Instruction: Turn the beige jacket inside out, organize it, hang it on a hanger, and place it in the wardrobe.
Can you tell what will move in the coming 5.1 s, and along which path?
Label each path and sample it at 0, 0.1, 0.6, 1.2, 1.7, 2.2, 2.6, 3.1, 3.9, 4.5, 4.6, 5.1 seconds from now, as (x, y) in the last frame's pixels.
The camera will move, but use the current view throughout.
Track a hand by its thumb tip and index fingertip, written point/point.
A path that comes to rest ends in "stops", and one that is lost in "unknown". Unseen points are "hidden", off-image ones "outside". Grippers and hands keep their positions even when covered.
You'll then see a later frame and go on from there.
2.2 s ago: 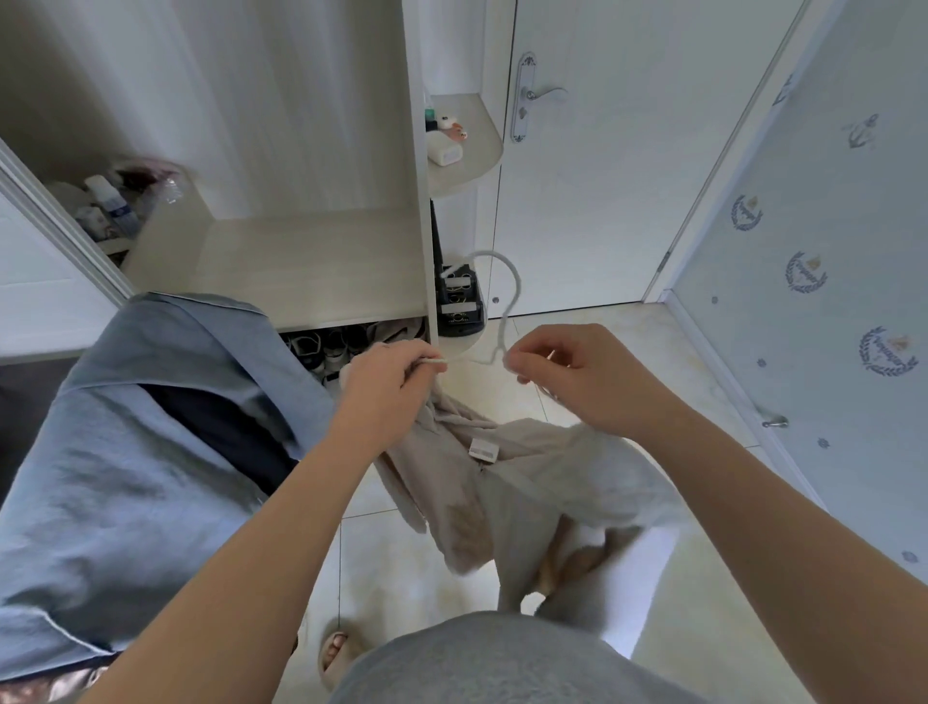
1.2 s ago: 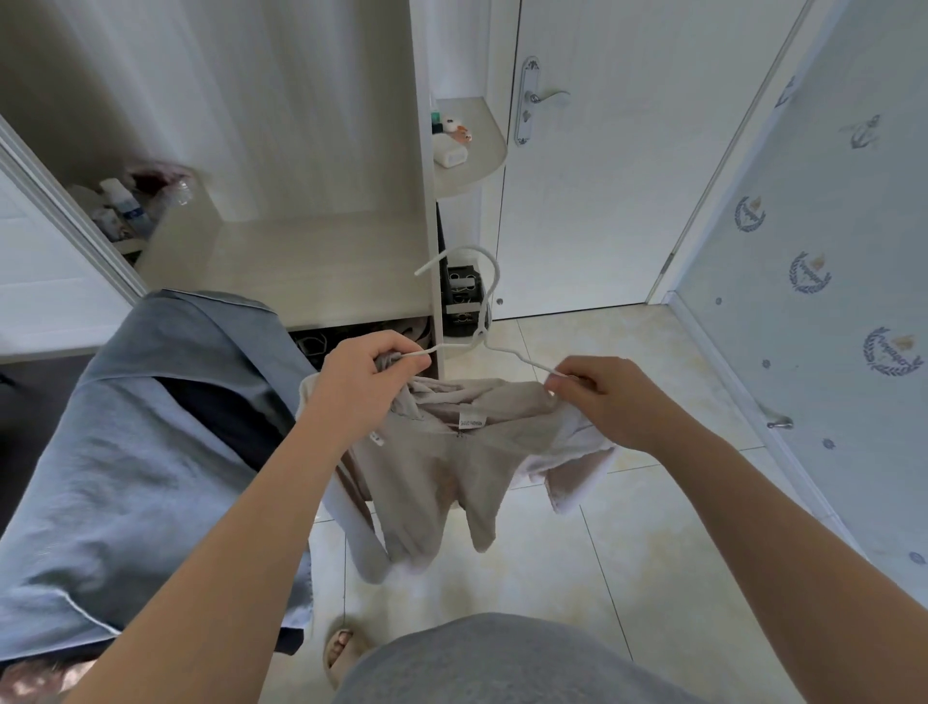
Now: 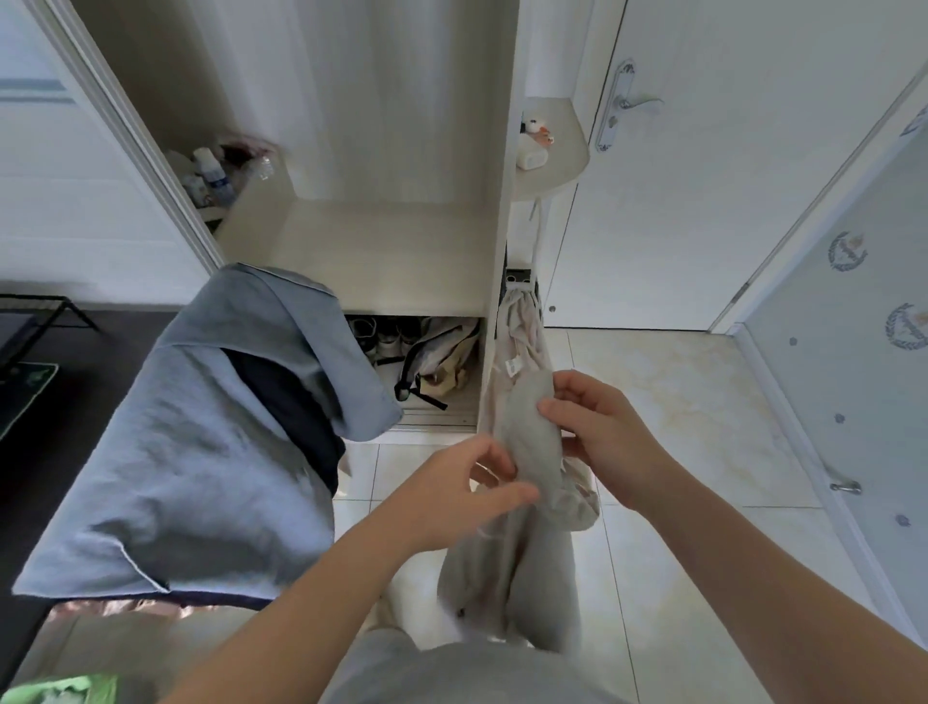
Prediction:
beige jacket: (525, 486) (505, 449) (386, 186) outside outside outside outside outside outside outside outside outside
white wire hanger: (528, 283) (504, 238) outside outside outside outside outside outside outside outside outside outside
left hand: (535, 492)/(511, 478) (524, 477)/(503, 455) (436, 208)/(424, 191) outside outside outside outside outside outside outside outside outside
right hand: (539, 404)/(526, 397) (518, 364)/(505, 354) (393, 23)/(387, 22) outside outside outside outside outside outside outside outside outside

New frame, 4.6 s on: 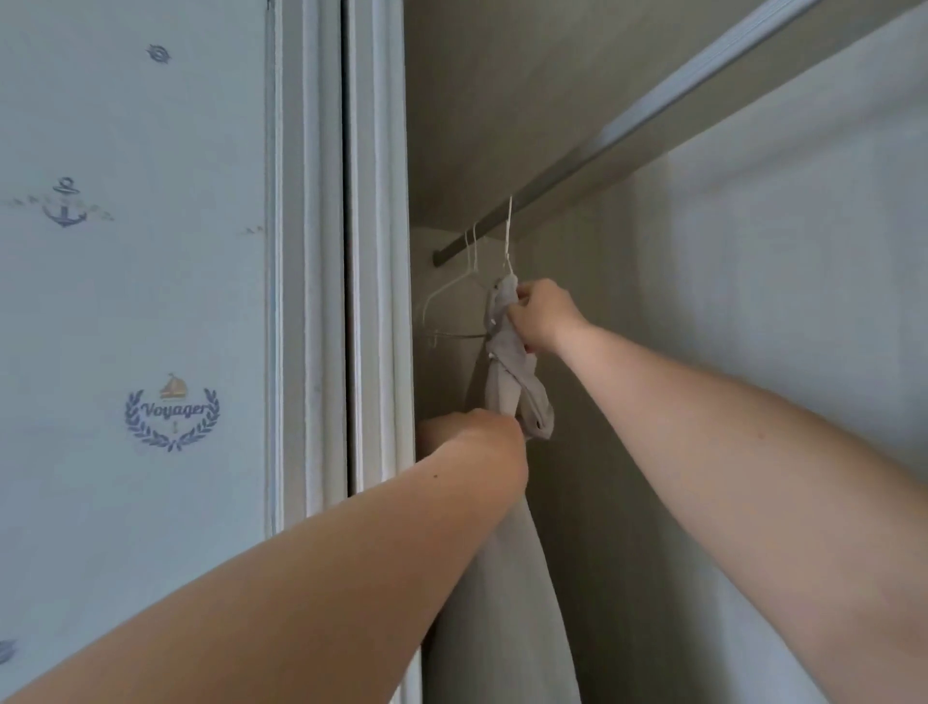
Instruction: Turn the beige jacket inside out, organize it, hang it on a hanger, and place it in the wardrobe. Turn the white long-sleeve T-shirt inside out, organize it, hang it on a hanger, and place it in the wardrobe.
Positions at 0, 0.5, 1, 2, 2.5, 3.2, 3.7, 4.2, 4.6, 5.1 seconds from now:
beige jacket: (515, 530) (493, 579) (487, 549) hidden hidden hidden hidden hidden hidden hidden
white wire hanger: (509, 264) (505, 273) (482, 286) hidden hidden hidden hidden hidden hidden hidden
left hand: (489, 469)/(491, 457) (487, 491)/(492, 466) outside unknown
right hand: (517, 304)/(513, 310) (523, 325)/(519, 314) (531, 593)/(525, 508) unknown

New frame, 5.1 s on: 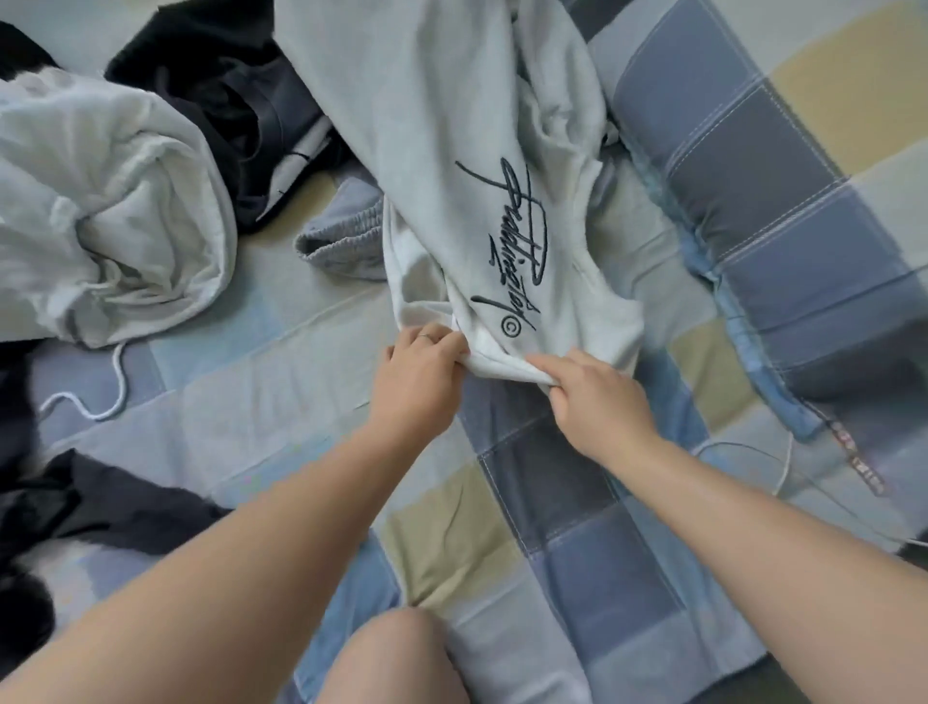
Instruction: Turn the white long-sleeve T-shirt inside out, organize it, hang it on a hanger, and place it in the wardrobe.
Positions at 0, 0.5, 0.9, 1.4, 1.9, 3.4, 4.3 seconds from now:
white long-sleeve T-shirt with black lettering: (486, 196) (460, 373) (454, 377) (453, 347) (529, 447) outside hidden
left hand: (455, 355)/(463, 350) (372, 602)/(388, 589) (354, 385)/(325, 358) (384, 360)/(364, 334) (519, 491)/(535, 469) outside unknown
right hand: (552, 383)/(525, 358) (488, 622)/(466, 612) (397, 335)/(411, 266) (419, 245)/(401, 230) (632, 438)/(620, 417) outside unknown

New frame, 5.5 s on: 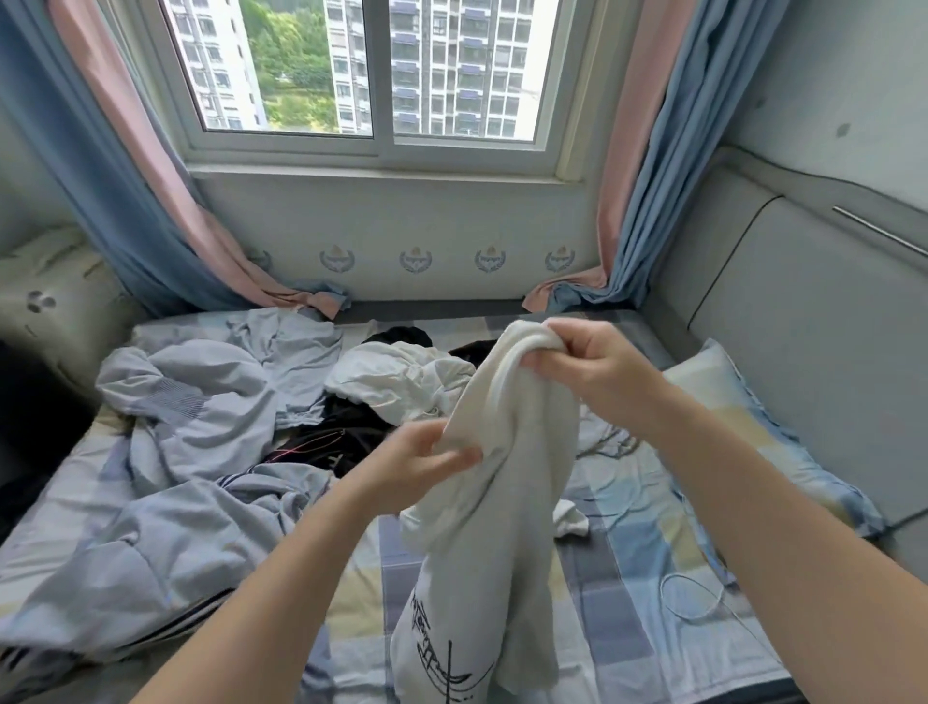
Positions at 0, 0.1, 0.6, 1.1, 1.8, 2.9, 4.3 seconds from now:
white long-sleeve T-shirt with black lettering: (493, 515) (518, 501) (490, 523) (476, 519) (478, 539) (543, 489) (455, 507)
left hand: (481, 453)/(475, 465) (477, 464)/(481, 473) (495, 365)/(501, 379) (487, 476)/(469, 467) (480, 366)/(493, 380) (478, 395)/(457, 373) (433, 361)/(451, 362)
right hand: (518, 351)/(534, 371) (544, 322)/(560, 344) (516, 393)/(511, 325) (521, 349)/(524, 359) (481, 458)/(499, 452) (590, 352)/(558, 367) (508, 515)/(505, 513)

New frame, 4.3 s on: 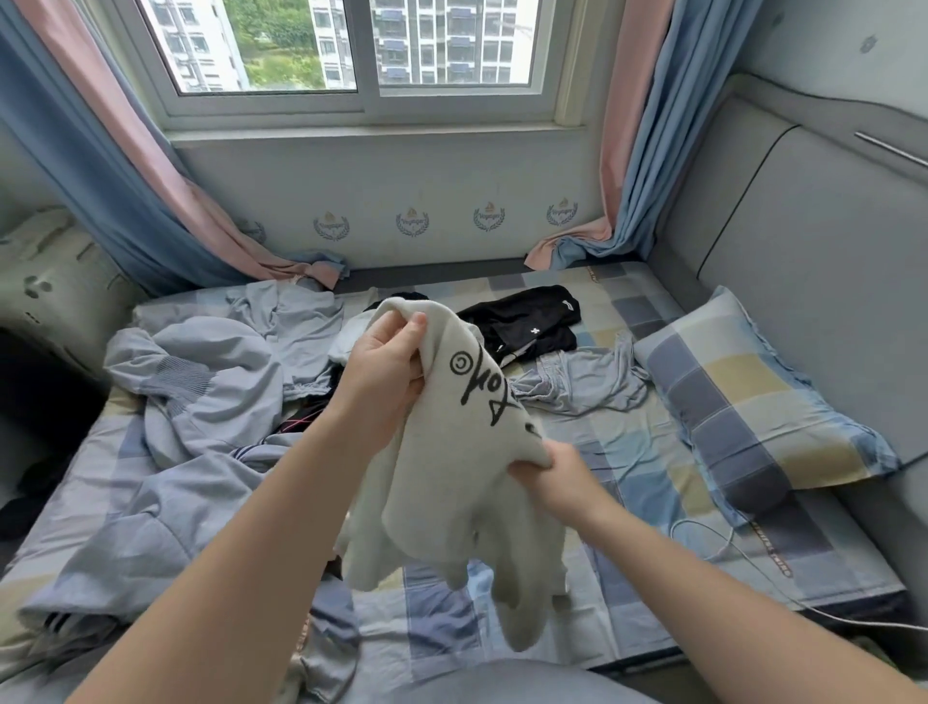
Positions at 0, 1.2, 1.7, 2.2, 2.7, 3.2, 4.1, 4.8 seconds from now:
white long-sleeve T-shirt with black lettering: (457, 464) (470, 524) (476, 518) (573, 535) (676, 625) outside hidden hidden
left hand: (424, 318)/(444, 318) (456, 395)/(461, 410) (460, 386)/(470, 396) (535, 459)/(519, 414) (565, 505)/(582, 507) outside unknown
right hand: (512, 471)/(508, 469) (496, 487)/(509, 419) (559, 506)/(559, 514) (603, 437)/(593, 449) (796, 511)/(782, 516) outside unknown

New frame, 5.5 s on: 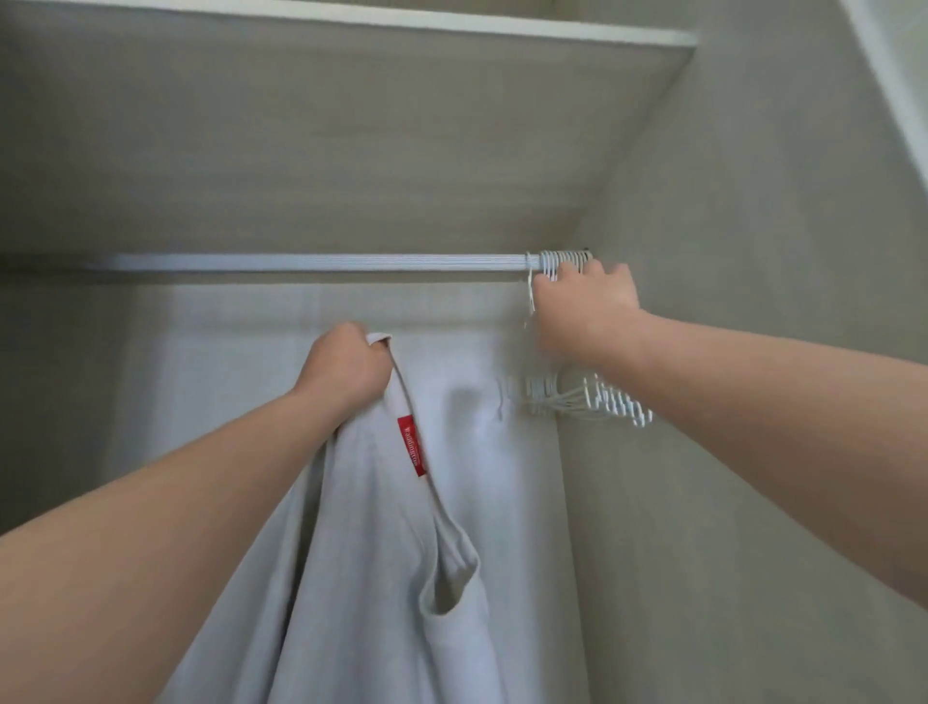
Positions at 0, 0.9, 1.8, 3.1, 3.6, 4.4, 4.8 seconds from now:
white long-sleeve T-shirt with black lettering: (370, 566) (341, 575) hidden hidden hidden hidden hidden
white wire hanger: (531, 331) (516, 280) (467, 446) hidden hidden hidden hidden
left hand: (372, 340)/(367, 361) (353, 326)/(346, 352) unknown
right hand: (553, 319)/(550, 286) (589, 276)/(582, 264) (622, 278)/(634, 246) unknown

